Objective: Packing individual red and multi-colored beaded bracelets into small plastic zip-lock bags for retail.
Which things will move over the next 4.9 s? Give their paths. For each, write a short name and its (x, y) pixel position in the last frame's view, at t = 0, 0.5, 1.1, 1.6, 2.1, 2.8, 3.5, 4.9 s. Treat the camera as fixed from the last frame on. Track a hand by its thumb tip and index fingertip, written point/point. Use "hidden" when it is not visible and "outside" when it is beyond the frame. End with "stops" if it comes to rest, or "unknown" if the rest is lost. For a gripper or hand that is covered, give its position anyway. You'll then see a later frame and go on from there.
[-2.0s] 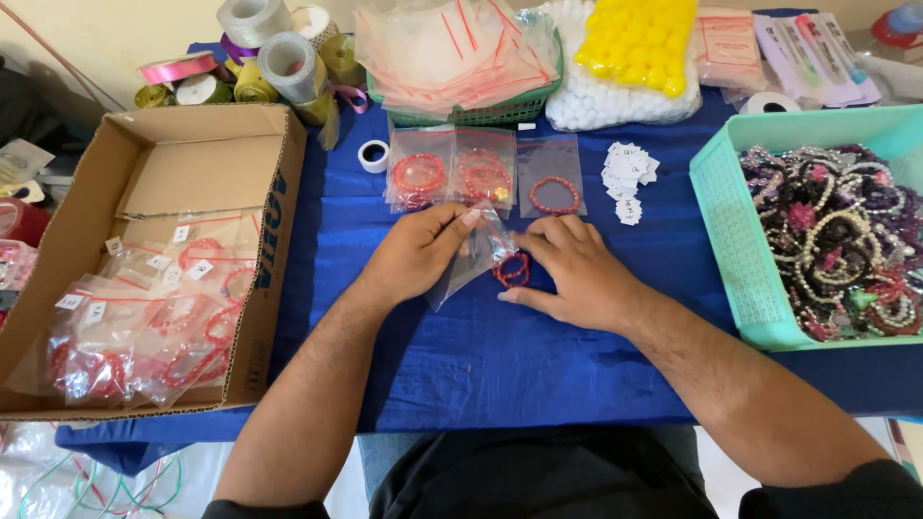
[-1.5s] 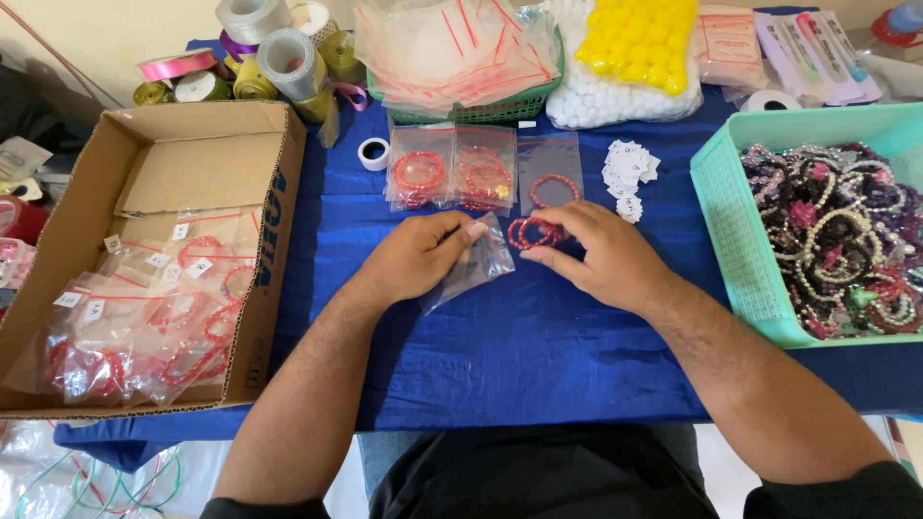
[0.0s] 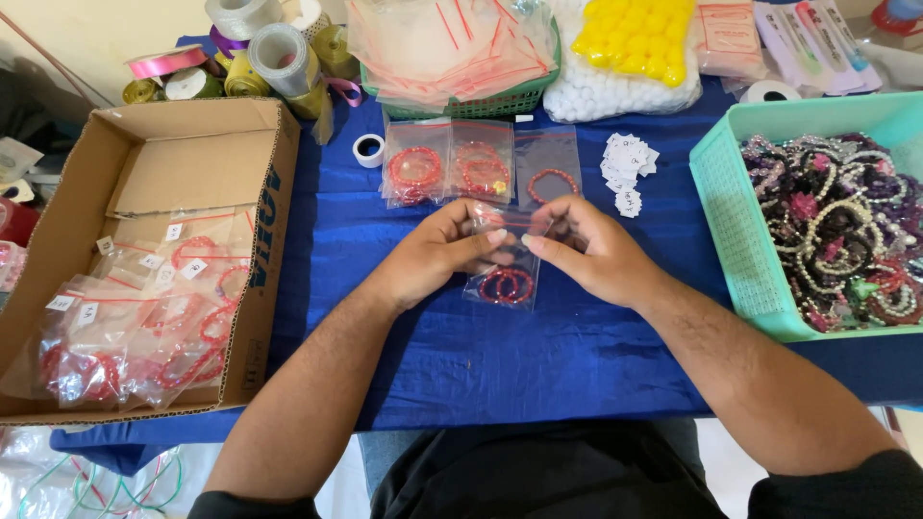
clear zip-lock bag: (505, 259) (520, 257) (520, 265) (516, 273) (519, 280) (528, 287) (514, 272) (547, 165)
red beaded double-loop bracelet: (505, 285) (523, 283) (523, 294) (518, 299) (522, 306) (533, 311) (517, 296) (546, 192)
left hand: (494, 235)/(502, 226) (489, 224)/(494, 233) (491, 225)/(490, 238) (494, 228)/(500, 238) (501, 239)/(501, 243) (507, 246)/(511, 248) (498, 230)/(502, 236) (487, 216)/(486, 214)
right hand: (536, 248)/(537, 222) (553, 213)/(548, 219) (546, 220)/(544, 229) (539, 231)/(535, 236) (532, 241)/(534, 244) (530, 244)/(528, 247) (536, 230)/(537, 237) (546, 216)/(552, 185)

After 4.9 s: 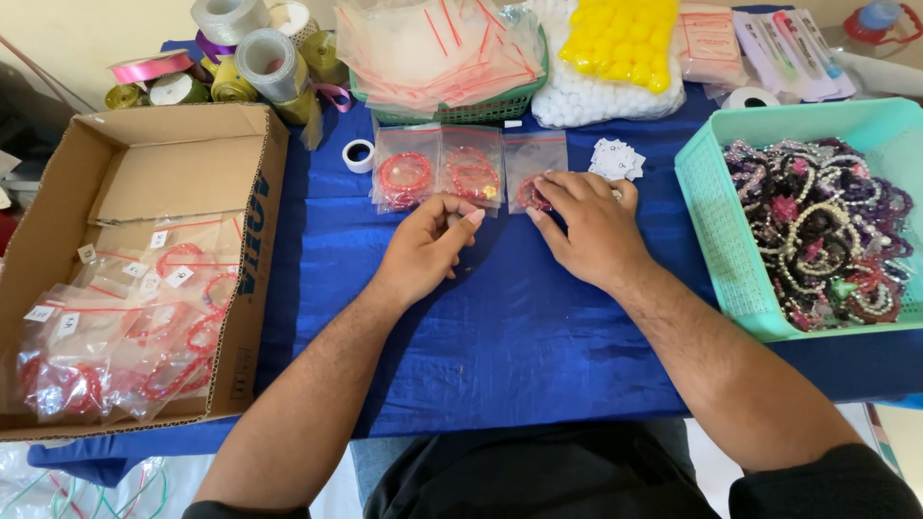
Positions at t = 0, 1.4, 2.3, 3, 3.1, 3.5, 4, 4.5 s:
red and white beaded bracelet: (870, 285) (873, 289) (906, 196) (515, 229) (522, 229) (507, 251) (505, 256) (519, 235)
left hand: (476, 218)/(475, 217) (458, 234)/(458, 241) (469, 236)/(469, 240) (507, 248)/(511, 242) (510, 247)/(514, 248) (499, 238)/(509, 241) (492, 231)/(499, 244) (509, 265)/(496, 261)
right hand: (534, 219)/(539, 188) (861, 285)/(877, 282) outside (546, 197)/(540, 191) (546, 198)/(538, 195) (525, 233)/(507, 224) (516, 258)/(515, 265) (567, 205)/(548, 235)

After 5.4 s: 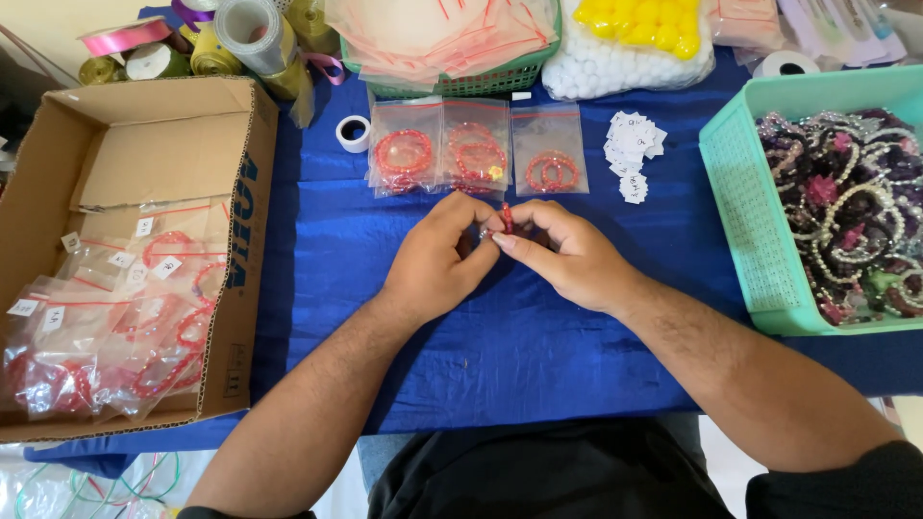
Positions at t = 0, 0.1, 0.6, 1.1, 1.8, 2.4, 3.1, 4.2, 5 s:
red and white beaded bracelet: (503, 221) (503, 223) (507, 229) (507, 236) (501, 239) (507, 263) stops
left hand: (495, 244)/(493, 227) (495, 240)/(491, 224) (501, 232)/(503, 197) (498, 233)/(498, 228) (497, 246)/(492, 229) (498, 260)/(491, 247) (501, 198)/(495, 180) (489, 12)/(477, 17) (497, 190)/(513, 244)
right hand: (507, 244)/(496, 232) (506, 245)/(497, 233) (512, 237)/(499, 241) (522, 229)/(507, 233) (511, 240)/(510, 243) (519, 263)/(527, 243) (517, 243)/(528, 237) (516, 237)/(531, 242) (530, 240)/(537, 228)

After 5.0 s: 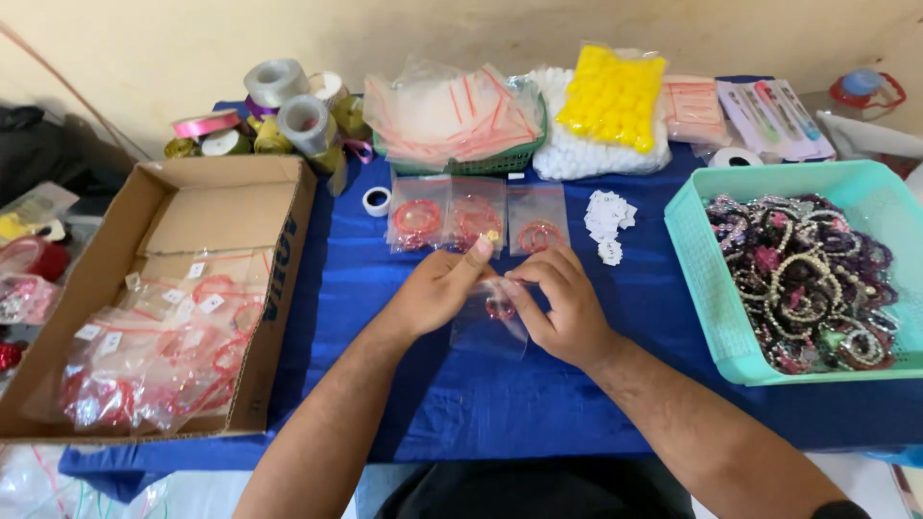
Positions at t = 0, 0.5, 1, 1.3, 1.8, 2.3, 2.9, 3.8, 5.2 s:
clear zip-lock bag: (490, 317) (500, 290) (493, 304) (493, 302) (490, 295) (483, 301) (482, 301) (469, 289) (484, 315)
left hand: (484, 246)/(499, 293) (493, 273)/(495, 272) (488, 270)/(501, 276) (482, 264)/(506, 272) (481, 258)/(492, 281) (478, 256)/(492, 287) (491, 282)/(501, 287) (489, 274)/(486, 246) (510, 323)/(507, 277)
right hand: (510, 286)/(515, 275) (523, 266)/(529, 273) (510, 276)/(511, 273) (506, 275)/(523, 286) (509, 276)/(523, 273) (501, 288)/(499, 271) (516, 287)/(497, 258) (506, 313)/(512, 298) (515, 297)/(506, 286)

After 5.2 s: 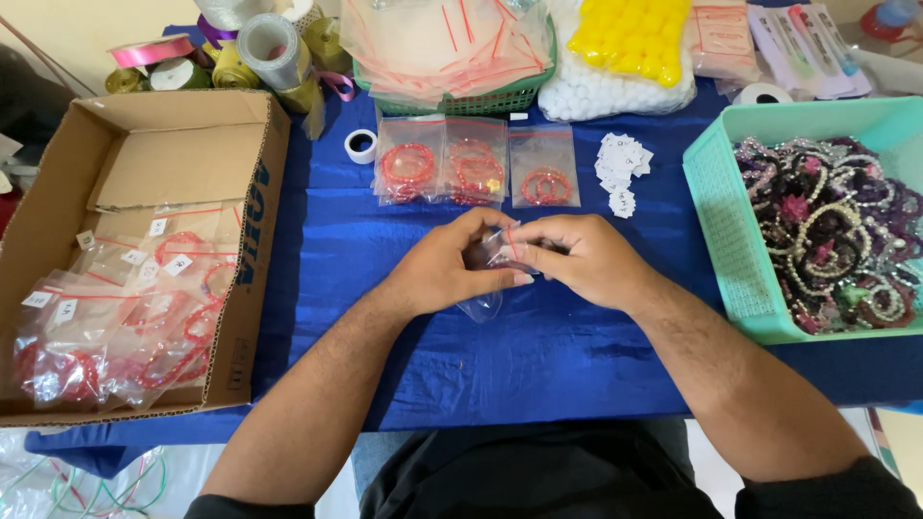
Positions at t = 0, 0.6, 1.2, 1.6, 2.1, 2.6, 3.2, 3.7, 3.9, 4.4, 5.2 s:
red and white beaded bracelet: (490, 254) (481, 248) (479, 278) (489, 294) (496, 297) (491, 300) (500, 315) (499, 315) (495, 307) (481, 283) (533, 194)
clear zip-lock bag: (487, 274) (487, 254) (502, 254) (508, 264) (512, 265) (508, 271) (517, 287) (517, 287) (512, 279) (501, 249) (543, 171)
left hand: (517, 284)/(513, 233) (509, 266)/(501, 207) (491, 227)/(491, 208) (488, 221)/(491, 220) (490, 221)/(496, 226) (495, 225)/(502, 229) (499, 238)/(502, 247) (500, 242)/(503, 249) (493, 232)/(495, 240) (479, 209)/(490, 218) (479, 213)/(470, 187)
right hand: (521, 254)/(510, 242) (515, 251)/(529, 242) (540, 222)/(534, 206) (535, 218)/(533, 225) (534, 222)/(537, 230) (524, 231)/(526, 238) (520, 246)/(518, 247) (519, 245)/(521, 250) (525, 242)/(530, 244) (523, 240)/(513, 230) (560, 186)/(568, 166)

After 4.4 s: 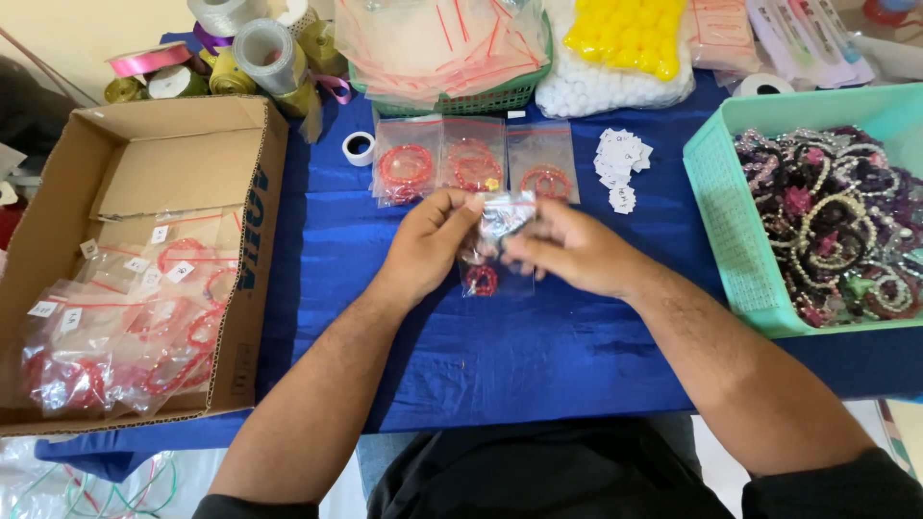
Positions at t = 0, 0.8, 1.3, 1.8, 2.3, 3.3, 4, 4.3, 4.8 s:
red and white beaded bracelet: (480, 280) (530, 189) (528, 183) (524, 182) (532, 181) stops
clear zip-lock bag: (499, 245) (540, 166) (535, 159) (536, 160) (542, 160) stops
thin red beaded bracelet: hidden hidden hidden hidden hidden hidden (918, 287) outside (581, 243)
left hand: (476, 206)/(487, 215) (476, 209)/(467, 183) (483, 217)/(484, 203) (483, 219)/(486, 207) (486, 219)/(490, 207) (462, 229)/(467, 225) (462, 224)/(465, 225) (467, 225)/(472, 227) (502, 236)/(503, 231)
right hand: (520, 236)/(510, 225) (556, 180)/(564, 160) (529, 217)/(535, 172) (538, 201)/(533, 175) (537, 206)/(539, 173) (915, 264)/(895, 257) outside outside (593, 232)/(599, 224)

